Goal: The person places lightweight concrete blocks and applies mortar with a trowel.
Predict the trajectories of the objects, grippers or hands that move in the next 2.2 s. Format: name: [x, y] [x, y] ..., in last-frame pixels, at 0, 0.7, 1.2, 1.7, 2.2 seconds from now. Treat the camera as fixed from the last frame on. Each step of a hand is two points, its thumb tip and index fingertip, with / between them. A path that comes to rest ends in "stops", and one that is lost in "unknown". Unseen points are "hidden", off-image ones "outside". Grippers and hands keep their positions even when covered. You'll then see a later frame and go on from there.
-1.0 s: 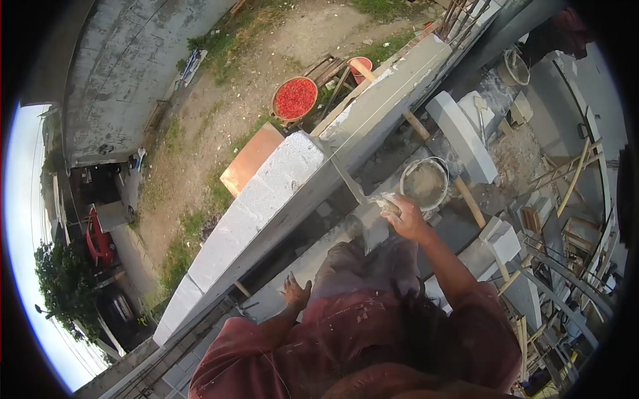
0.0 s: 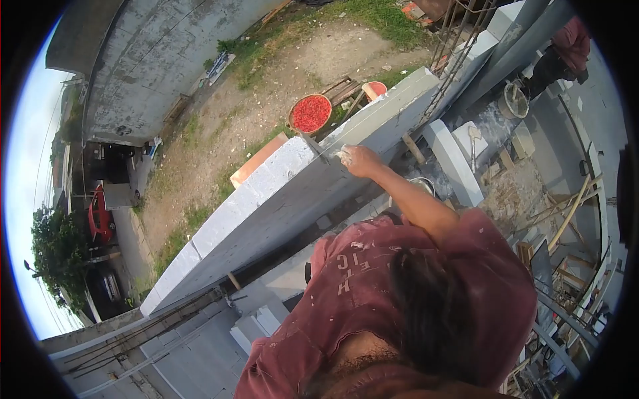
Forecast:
metal mortar trowel: [321, 153] [346, 186] [316, 145] [320, 129] [332, 160]
left hand: [300, 280]/[278, 276] [283, 278]/[261, 271] [266, 270]/[244, 266] [261, 265]/[239, 261] unknown
right hand: [345, 161]/[345, 152] [368, 202]/[371, 195] [342, 155]/[341, 147] [341, 142]/[338, 138] [353, 178]/[351, 168]

